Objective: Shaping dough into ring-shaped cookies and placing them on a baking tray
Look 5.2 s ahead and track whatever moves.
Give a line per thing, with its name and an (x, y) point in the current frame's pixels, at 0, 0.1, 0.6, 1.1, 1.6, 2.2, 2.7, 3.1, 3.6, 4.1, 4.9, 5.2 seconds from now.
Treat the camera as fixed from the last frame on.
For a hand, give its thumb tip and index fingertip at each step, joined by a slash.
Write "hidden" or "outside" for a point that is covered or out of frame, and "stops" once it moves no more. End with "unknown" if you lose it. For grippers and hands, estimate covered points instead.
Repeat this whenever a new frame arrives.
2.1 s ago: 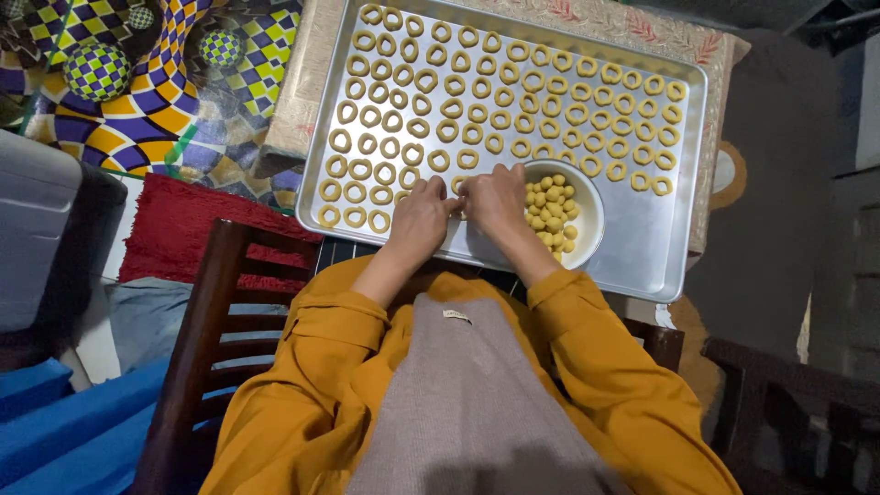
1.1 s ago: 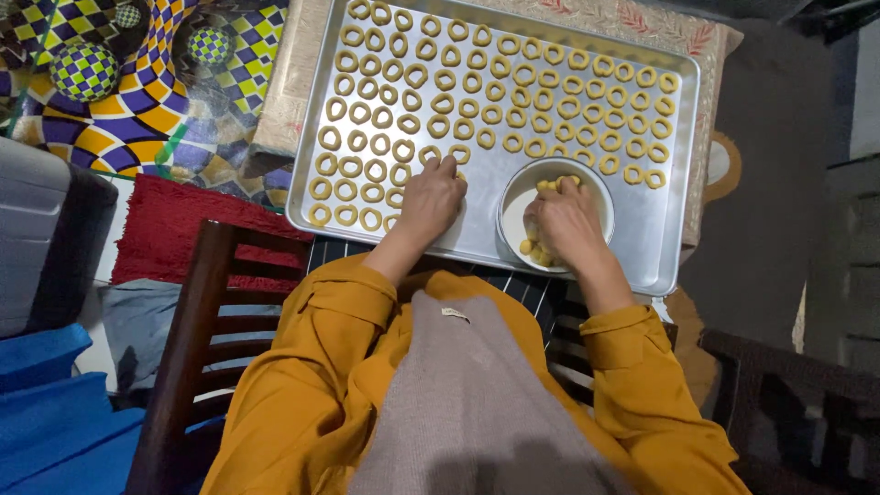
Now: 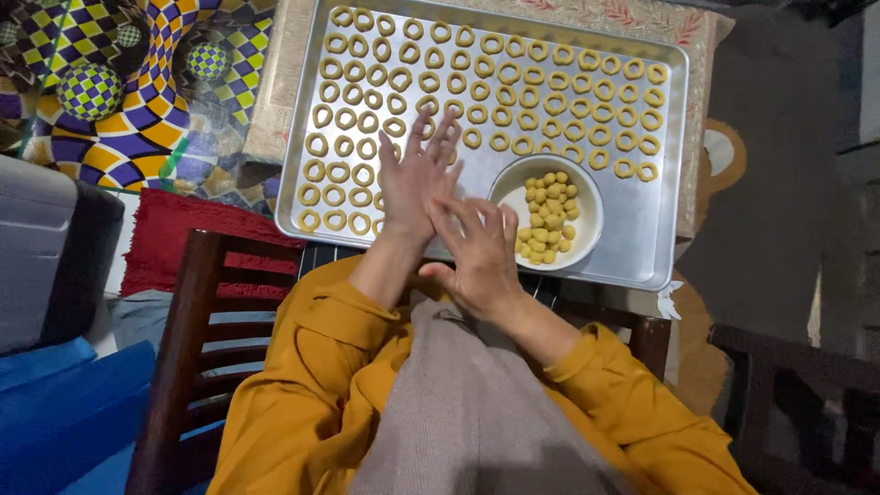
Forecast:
piece of yellow dough: (449, 198) (438, 199) (446, 199) (455, 199) (455, 207) (455, 216) (451, 215) (447, 214) (443, 213) hidden hidden hidden
left hand: (388, 129)/(435, 112) (386, 137)/(442, 110) (378, 128)/(430, 94) (389, 152)/(476, 130) (385, 158)/(461, 141) (391, 166)/(471, 153) (379, 160)/(459, 144) (381, 152)/(473, 139) (381, 165)/(468, 154) (383, 162)/(464, 147) (378, 161)/(457, 144) (378, 160)/(465, 143)
right hand: (417, 269)/(430, 201) (423, 266)/(443, 181) (417, 296)/(427, 193) (430, 259)/(453, 166) (420, 284)/(428, 189) (431, 246)/(451, 167) (416, 298)/(419, 200) (421, 296)/(430, 189) (419, 280)/(432, 184) (417, 291)/(423, 194) (410, 312)/(404, 212) (417, 306)/(417, 202)

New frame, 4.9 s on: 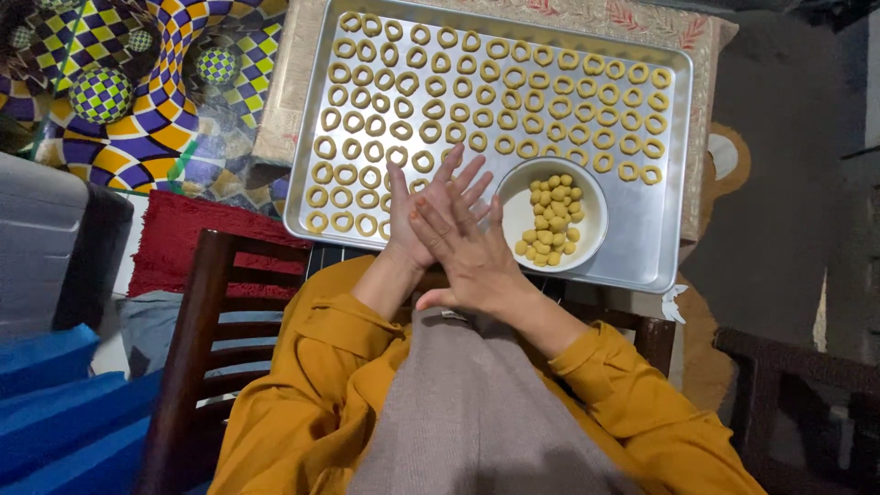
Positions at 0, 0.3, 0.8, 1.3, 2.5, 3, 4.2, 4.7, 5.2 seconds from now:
piece of yellow dough: hidden hidden hidden hidden (464, 195) (461, 217) (440, 238) stops
left hand: (386, 165)/(464, 149) (386, 164)/(471, 148) (387, 170)/(466, 156) (391, 166)/(470, 149) (452, 179)/(455, 173) (454, 213)/(447, 200) (436, 239)/(435, 232) (424, 231)/(427, 225) (426, 235)/(435, 244)
right hand: (416, 313)/(411, 215) (424, 308)/(424, 205) (419, 297)/(422, 208) (419, 310)/(419, 212) (467, 215)/(473, 194) (466, 209)/(469, 192) (444, 235)/(444, 234) stops

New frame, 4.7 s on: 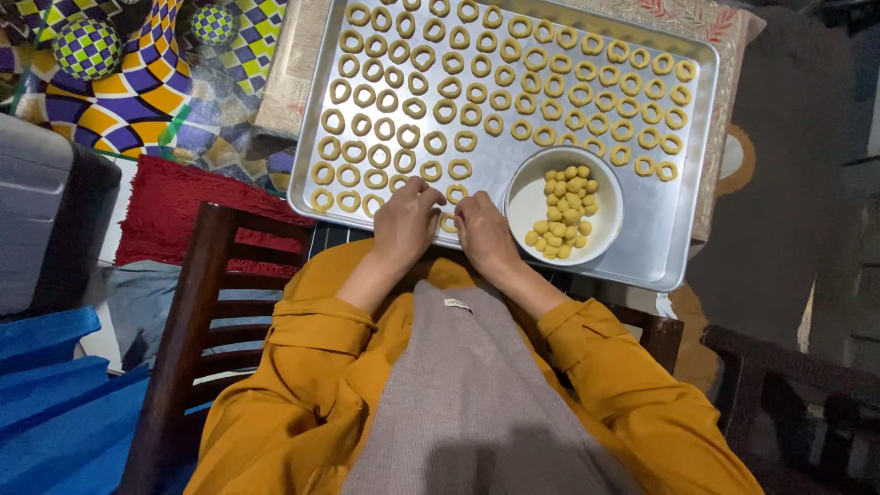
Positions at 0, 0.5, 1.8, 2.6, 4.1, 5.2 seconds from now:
metal baking tray: (505, 132) (505, 132) (505, 132) (503, 127) (536, 137) (536, 137)
white bowl of dough balls: (564, 206) (564, 206) (600, 214) stops
left hand: (436, 214)/(440, 207) (438, 217)/(446, 228) (495, 250)/(486, 250) (483, 250)/(493, 252) (500, 156)/(545, 138) (483, 162)/(554, 150)
right hand: (456, 218)/(460, 214) (462, 216)/(459, 213) (538, 230)/(555, 225) (685, 193)/(697, 193) (528, 250)/(542, 184) (510, 294)/(513, 210)

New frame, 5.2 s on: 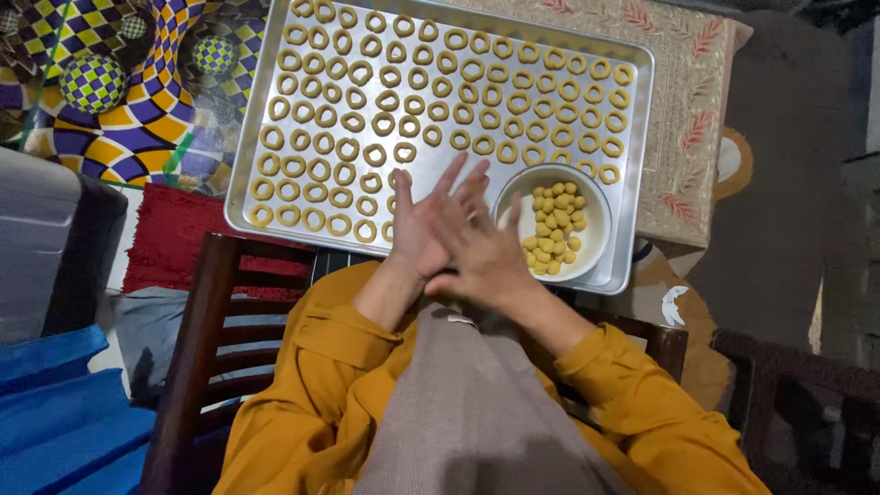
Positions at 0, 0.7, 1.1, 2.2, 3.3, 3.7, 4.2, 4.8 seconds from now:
piece of yellow dough: hidden hidden (460, 218) hidden hidden hidden hidden (420, 221)
left hand: (393, 165)/(468, 150) (396, 170)/(463, 156) (397, 166)/(485, 156) (397, 169)/(475, 158) (396, 165)/(480, 149) (394, 168)/(466, 153) stops
right hand: (425, 298)/(426, 212) (425, 305)/(425, 212) (440, 284)/(452, 189) (425, 308)/(426, 209) (432, 311)/(431, 207) (422, 319)/(417, 222) (425, 318)/(415, 221) (424, 319)/(418, 214)

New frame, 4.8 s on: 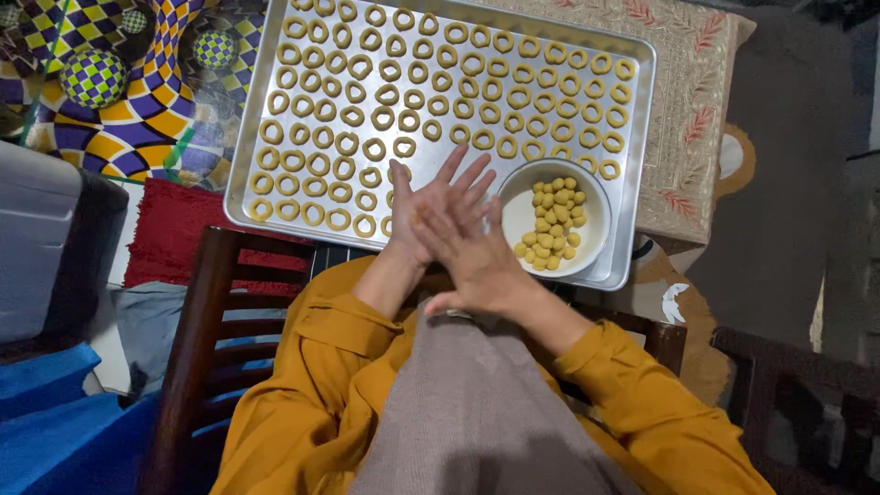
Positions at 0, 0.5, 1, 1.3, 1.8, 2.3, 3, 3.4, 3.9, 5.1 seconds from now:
piece of yellow dough: (418, 216) (447, 216) (476, 194) (459, 199) (448, 193) (423, 179) (422, 153) stops
left hand: (392, 160)/(466, 145) (393, 166)/(472, 154) (463, 188)/(484, 176) (454, 184)/(454, 175) (436, 184)/(425, 178) (416, 171)/(411, 161) (418, 150)/(420, 136) (418, 157)/(420, 146) (426, 158)/(422, 162) (422, 166)/(415, 159)
right hand: (422, 313)/(417, 208) (434, 270)/(443, 186) (474, 198)/(476, 190) (462, 218)/(468, 193) (459, 189)/(463, 175) (427, 168)/(436, 155) (424, 143)/(426, 138) (435, 145)/(434, 145) (439, 147)/(438, 147) (437, 147)/(441, 147)

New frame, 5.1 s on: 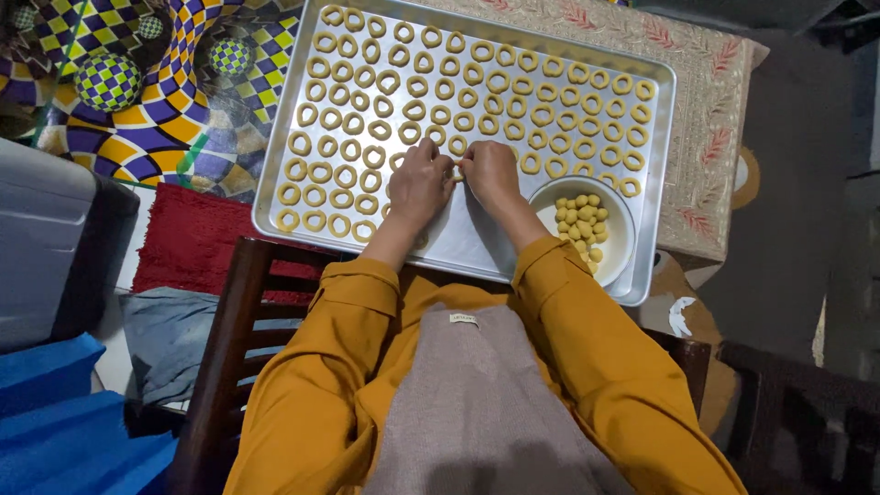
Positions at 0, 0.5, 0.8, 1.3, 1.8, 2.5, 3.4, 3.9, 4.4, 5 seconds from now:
piece of yellow dough: hidden hidden hidden hidden (509, 214) hidden (488, 226) (493, 235) (498, 243) hidden
left hand: (451, 181)/(445, 175) (488, 197)/(485, 174) (545, 248)/(547, 232) (471, 174)/(522, 160) (446, 176)/(517, 153) (437, 179)/(521, 167) (434, 182)/(512, 173) (435, 178)/(519, 169) (437, 183)/(524, 176) (433, 181)/(508, 174)
right hand: (464, 162)/(468, 162) (577, 217)/(573, 215) (583, 217)/(585, 211) (495, 250)/(499, 226) (472, 285)/(499, 205) (467, 302)/(480, 219) (466, 305)/(477, 213) (467, 314)/(471, 225) (479, 269)/(497, 201) (463, 313)/(468, 223)

